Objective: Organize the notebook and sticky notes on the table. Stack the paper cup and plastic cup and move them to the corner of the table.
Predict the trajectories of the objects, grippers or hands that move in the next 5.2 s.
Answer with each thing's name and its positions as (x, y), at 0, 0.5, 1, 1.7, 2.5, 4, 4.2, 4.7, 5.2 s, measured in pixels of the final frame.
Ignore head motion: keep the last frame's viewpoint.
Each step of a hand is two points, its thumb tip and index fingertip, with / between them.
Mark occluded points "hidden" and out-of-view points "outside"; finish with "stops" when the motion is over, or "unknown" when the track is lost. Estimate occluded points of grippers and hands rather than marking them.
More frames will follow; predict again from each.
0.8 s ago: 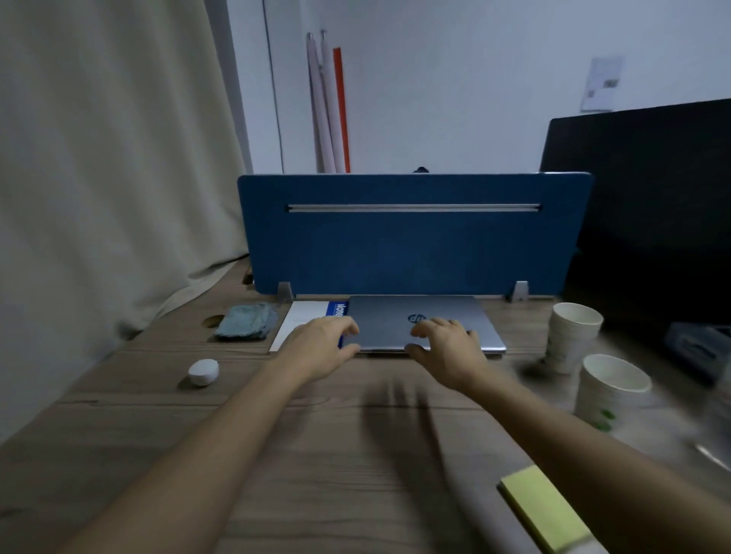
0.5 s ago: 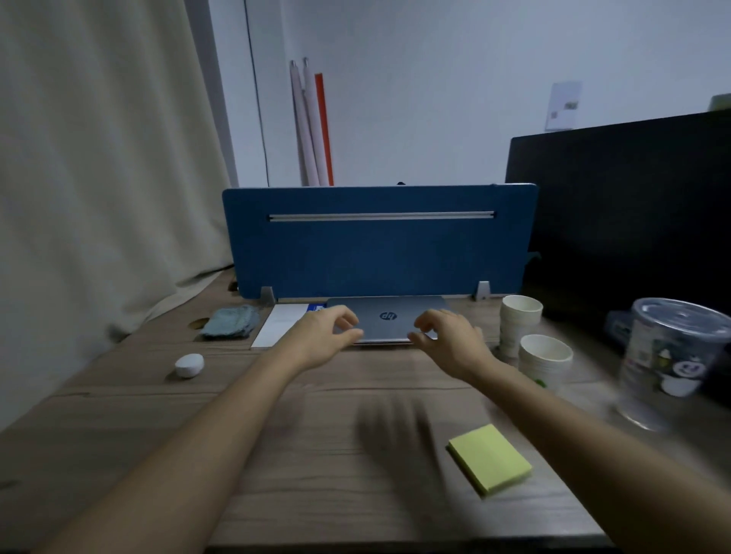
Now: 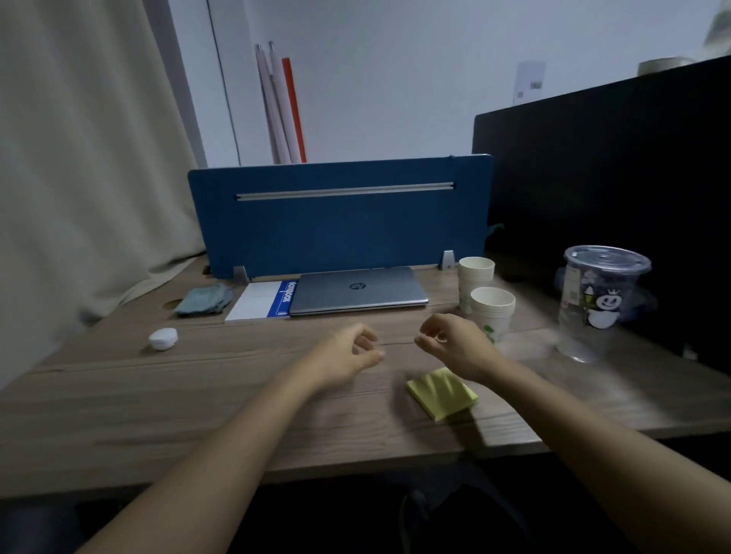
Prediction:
yellow sticky note pad: (441, 393) (445, 392) (386, 381) (301, 352) (268, 294) stops
left hand: (386, 353)/(379, 339) (452, 419)/(430, 361) (383, 400)/(381, 343) (297, 374)/(299, 318) (262, 308)/(262, 274) (346, 320)/(347, 299) (376, 320)/(375, 297) (437, 325)/(433, 299) (466, 325)/(467, 303)
right hand: (414, 336)/(420, 333) (450, 372)/(452, 363) (401, 399)/(392, 353) (310, 365)/(307, 329) (272, 304)/(279, 282) (353, 313)/(363, 288) (391, 307)/(400, 282) (479, 315)/(512, 275) (480, 320)/(491, 293)

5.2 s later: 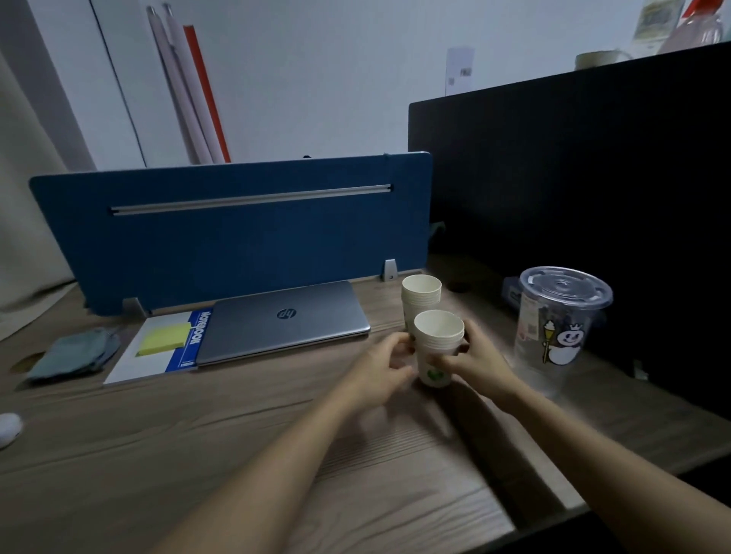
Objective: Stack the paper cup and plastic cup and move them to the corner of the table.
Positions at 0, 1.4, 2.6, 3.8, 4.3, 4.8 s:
white paper cup with green print: (437, 346) (420, 285) (374, 260) (365, 256) stops
white paper cup with green print: (420, 299) (420, 299) (374, 284) (366, 282) stops
left hand: (416, 369)/(415, 338) (396, 304)/(403, 280) (327, 307)/(336, 289) (386, 324)/(390, 304) (466, 380)/(463, 349) (489, 364)/(483, 335)
right hand: (431, 360)/(441, 324) (408, 300)/(430, 269) (369, 299)/(384, 276) (416, 326)/(431, 307) (515, 380)/(526, 370) (536, 376)/(564, 336)

